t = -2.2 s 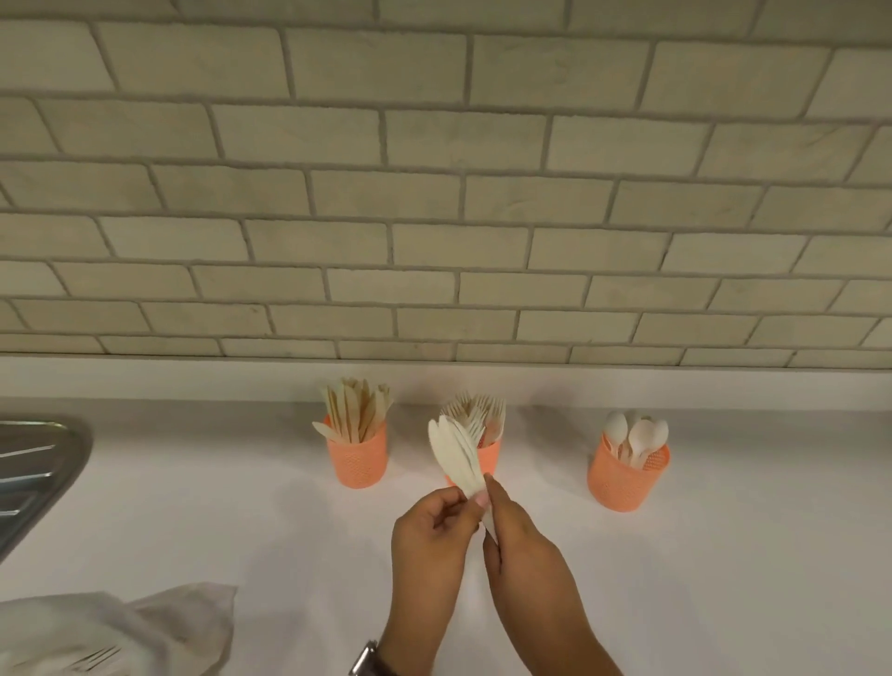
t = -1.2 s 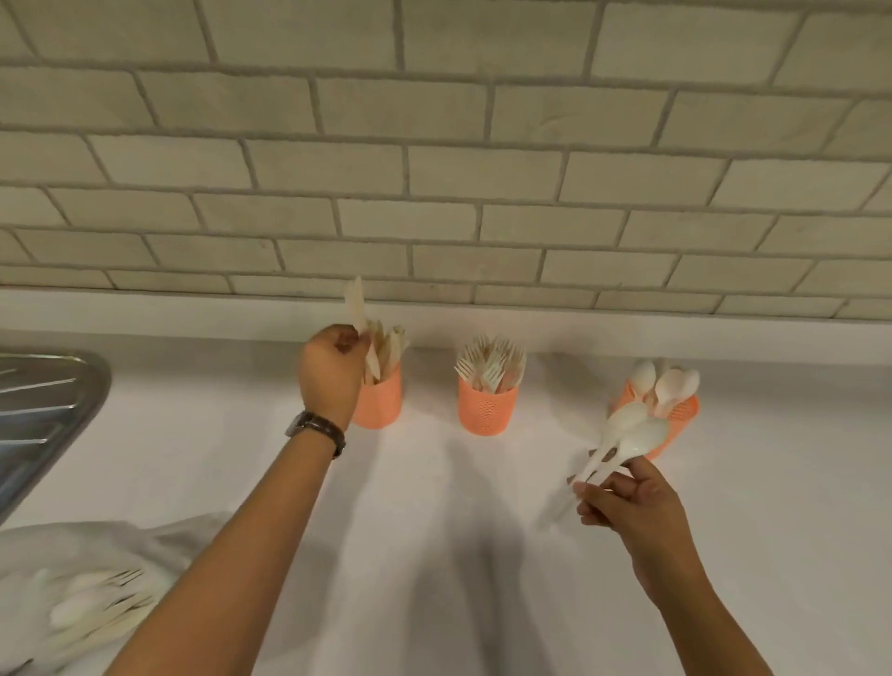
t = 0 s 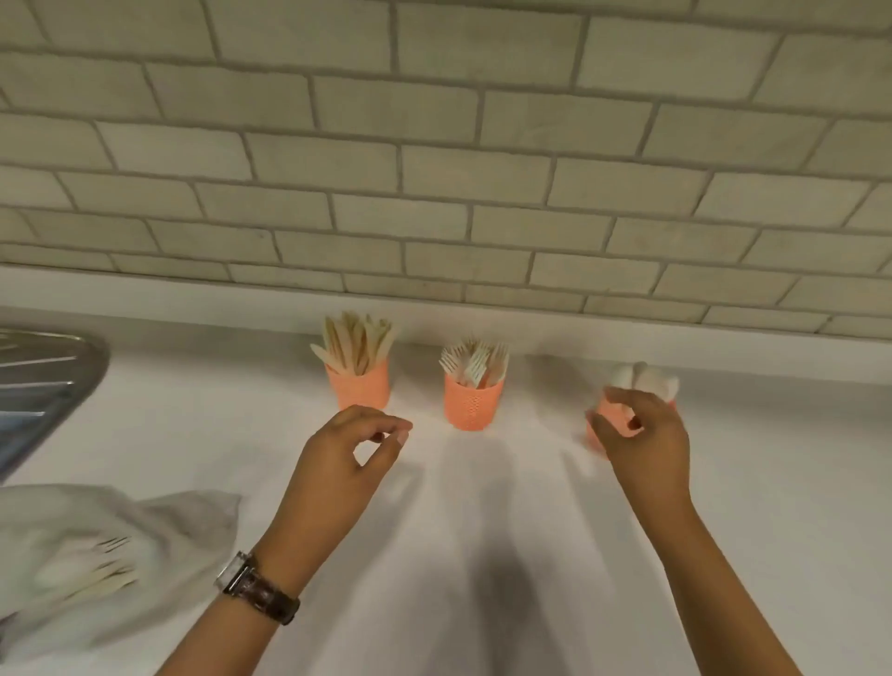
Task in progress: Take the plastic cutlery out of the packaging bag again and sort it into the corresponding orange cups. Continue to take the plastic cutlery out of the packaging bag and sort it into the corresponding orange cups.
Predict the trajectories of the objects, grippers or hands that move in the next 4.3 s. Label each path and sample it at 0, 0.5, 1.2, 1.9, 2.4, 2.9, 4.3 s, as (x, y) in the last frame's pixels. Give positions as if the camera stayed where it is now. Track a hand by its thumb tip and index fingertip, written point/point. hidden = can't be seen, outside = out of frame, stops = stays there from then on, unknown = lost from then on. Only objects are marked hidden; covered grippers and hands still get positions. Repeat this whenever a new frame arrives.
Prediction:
translucent plastic bag: (100, 560) (100, 560) (51, 553) (33, 537) (60, 538) (64, 527) (390, 497)
bunch of plastic spoons and knives: hidden hidden hidden hidden (70, 568) (89, 525) (734, 533)
left hand: (404, 435)/(417, 431) outside outside outside (60, 473)/(106, 473) (48, 422)/(133, 439) (680, 500)/(686, 510)
right hand: (586, 415)/(601, 393) (192, 530)/(171, 519) (121, 572)/(131, 554) (112, 563)/(128, 535) (73, 561)/(82, 514) (87, 534)/(113, 494) (675, 536)/(659, 514)

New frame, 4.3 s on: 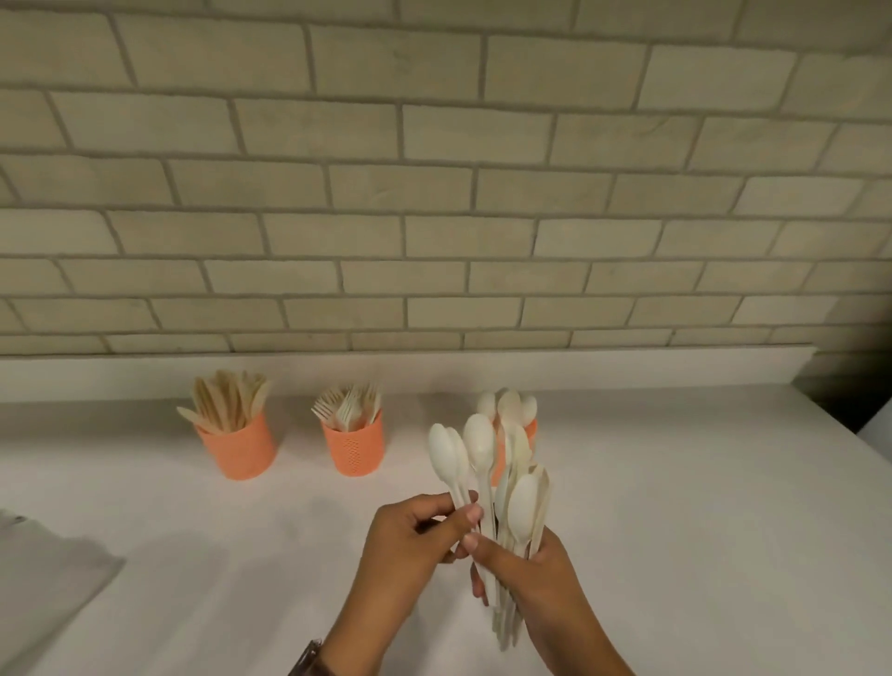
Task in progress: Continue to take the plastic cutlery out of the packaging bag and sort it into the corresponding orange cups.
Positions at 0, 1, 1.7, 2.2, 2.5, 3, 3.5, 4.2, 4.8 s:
bunch of plastic spoons and knives: (513, 530) (573, 507) (608, 506) (637, 493) (630, 490) (610, 508) (616, 503) (625, 473) (628, 484)
small bunch of plastic spoons: (457, 488) (512, 473) (510, 417) (503, 405) (503, 413) (503, 413) hidden hidden hidden
white plastic spoon: hidden hidden hidden hidden hidden (574, 464) (531, 422) (527, 403) hidden
white plastic spoon: hidden hidden hidden hidden hidden hidden (616, 479) (622, 452) (594, 432)
left hand: (477, 508)/(483, 516) (530, 474)/(545, 476) (511, 423)/(523, 425) (503, 415)/(492, 430) (506, 426)/(481, 417) (574, 465)/(585, 484) (537, 425)/(540, 413) (562, 439)/(564, 435) (586, 442)/(589, 442)
right hand: (460, 541)/(454, 523) (519, 499)/(517, 491) (563, 484)/(556, 498) (598, 474)/(595, 487) (587, 469)/(587, 480) (567, 526)/(558, 518) (578, 483)/(564, 501) (584, 480)/(561, 468) (585, 487)/(566, 474)

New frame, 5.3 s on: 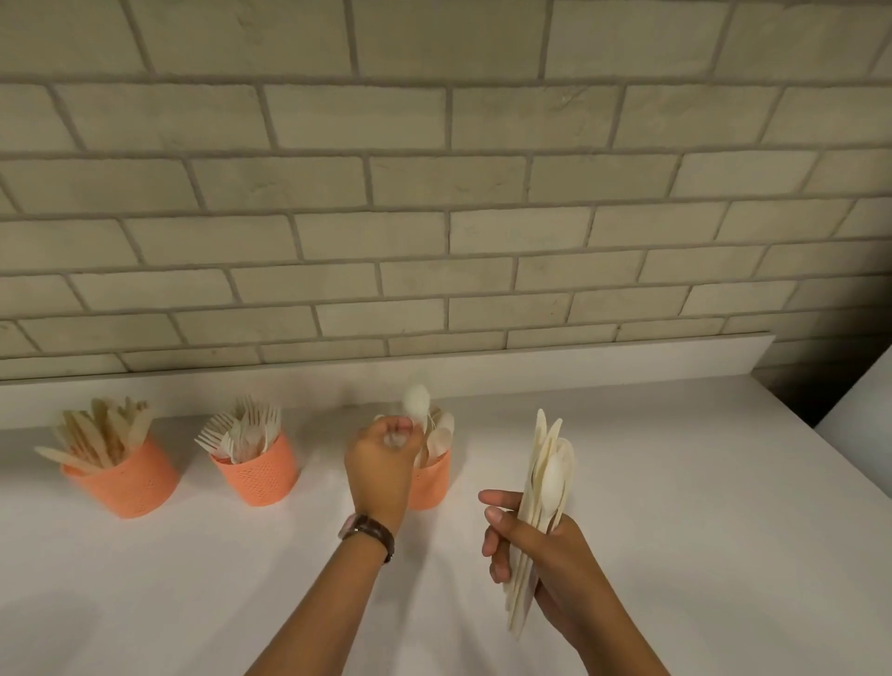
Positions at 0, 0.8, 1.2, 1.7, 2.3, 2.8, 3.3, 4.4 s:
bunch of plastic spoons and knives: (538, 516) (498, 530) (531, 522) (524, 513) (356, 559) (58, 612) (111, 552) (105, 529)
white plastic spoon: (546, 513) (485, 518) (410, 413) (419, 439) hidden hidden hidden hidden
few plastic knives: hidden hidden hidden hidden hidden (21, 586) outside outside
left hand: (424, 425)/(420, 429) (491, 520)/(485, 522) (402, 407)/(401, 405) (404, 462)/(401, 456) (359, 570)/(343, 565) (40, 605)/(64, 601) outside (88, 529)/(85, 527)
right hand: (481, 513)/(476, 499) (438, 559)/(449, 514) (472, 517)/(510, 521) (462, 534)/(491, 519) (330, 603)/(318, 580) outside (18, 581)/(114, 574) (43, 576)/(92, 529)

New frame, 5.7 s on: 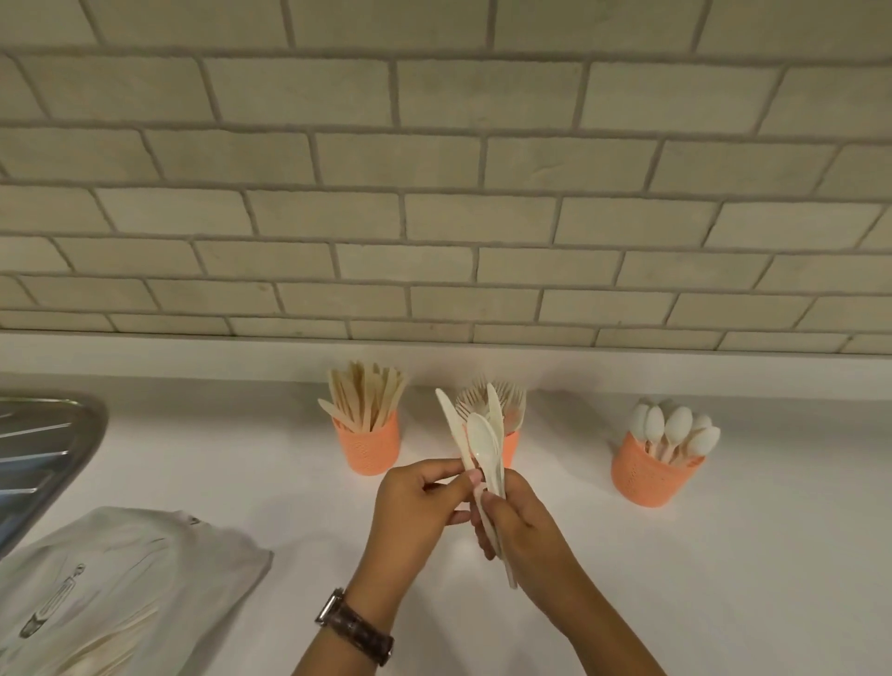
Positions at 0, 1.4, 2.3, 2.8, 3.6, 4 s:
bunch of plastic spoons and knives: (488, 481) (458, 481) (299, 495) (348, 494) (694, 416) (688, 440)
plastic knife: (463, 446) (459, 447) (382, 379) hidden hidden hidden
left hand: (477, 474)/(483, 461) (470, 493)/(484, 499) (303, 492)/(320, 480) (358, 489)/(371, 475) (698, 422)/(683, 439) (701, 455)/(683, 437)
right hand: (481, 490)/(464, 489) (464, 513)/(439, 493) (374, 392)/(376, 408) (424, 445)/(422, 448) (802, 641)/(813, 672) (751, 600)/(750, 619)

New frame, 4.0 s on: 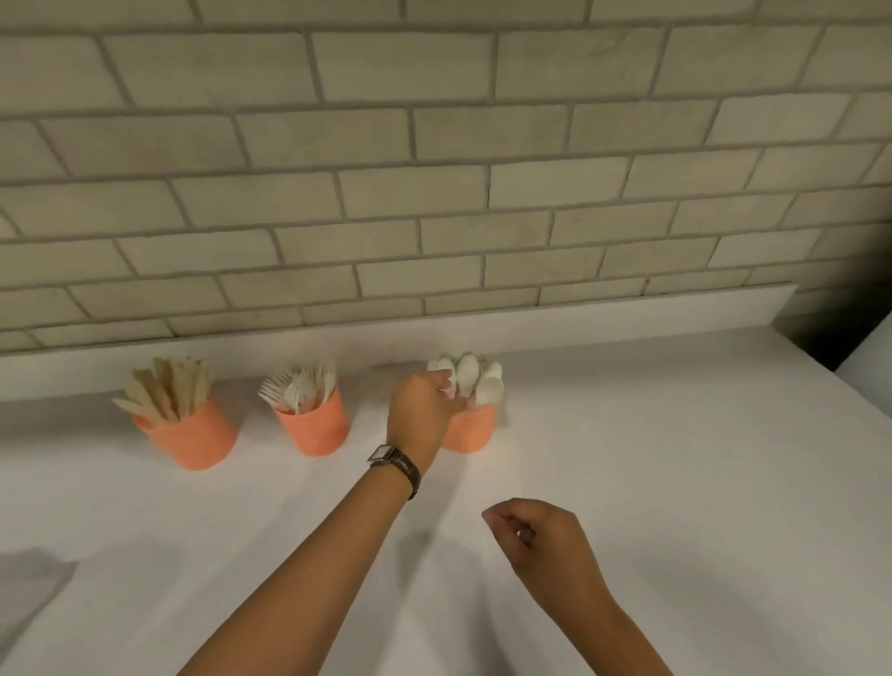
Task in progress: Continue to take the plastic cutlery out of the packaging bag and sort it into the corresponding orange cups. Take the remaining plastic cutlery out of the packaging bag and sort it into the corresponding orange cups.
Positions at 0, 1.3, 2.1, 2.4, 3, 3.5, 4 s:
translucent plastic bag: (25, 592) (35, 618) outside outside outside stops
bunch of plastic forks and other cutlery: hidden outside outside outside outside outside (252, 542)
white plastic spoon: hidden hidden hidden hidden hidden outside (124, 601)
pair of plastic spoons: hidden hidden hidden hidden outside outside (235, 551)
left hand: (471, 399)/(463, 386) outside outside outside outside outside (121, 613)/(131, 590)
right hand: (486, 519)/(482, 535) outside outside outside outside outside (208, 571)/(226, 584)

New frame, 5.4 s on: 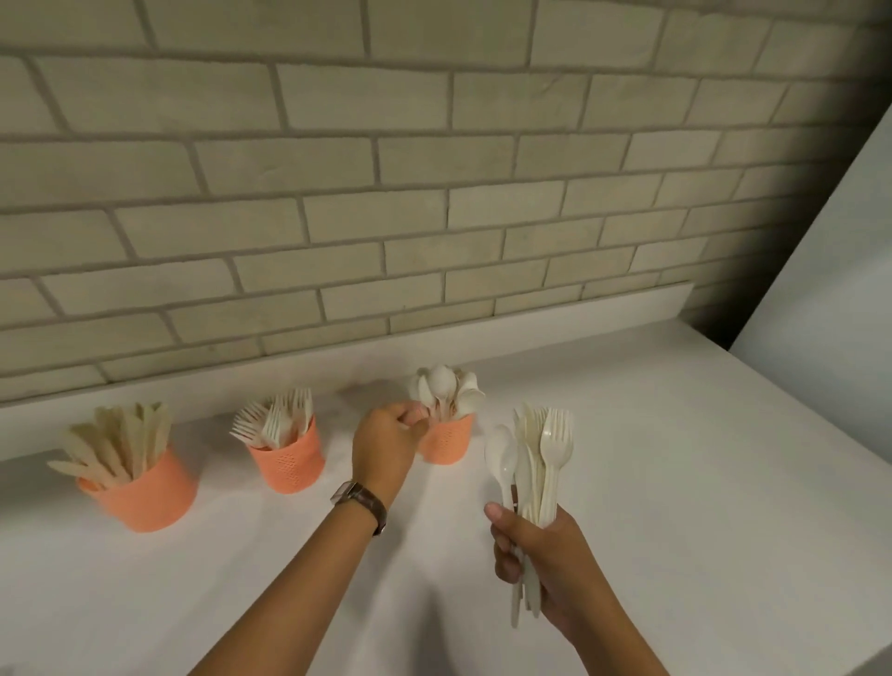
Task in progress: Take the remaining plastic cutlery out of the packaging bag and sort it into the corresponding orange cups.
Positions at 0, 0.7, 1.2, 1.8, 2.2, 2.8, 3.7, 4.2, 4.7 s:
bunch of plastic forks and other cutlery: (532, 502) (379, 524) (498, 504) (584, 450) (589, 441) (563, 446) (401, 494) (318, 517) (280, 513)
pair of plastic spoons: (507, 502) (348, 540) (444, 513) (417, 370) (425, 370) (438, 397) hidden hidden hidden
left hand: (425, 419)/(433, 414) (377, 557)/(356, 548) (440, 508)/(444, 522) (421, 367)/(425, 371) (431, 368)/(436, 378) (452, 408)/(453, 430) (389, 506)/(388, 499) (292, 535)/(307, 535) (260, 529)/(270, 521)
right hand: (477, 512)/(500, 514) (320, 619)/(308, 561) (442, 523)/(448, 531) (544, 475)/(561, 473) (552, 466)/(568, 466) (534, 472)/(527, 465) (381, 497)/(367, 531) (303, 523)/(297, 554) (268, 523)/(265, 542)

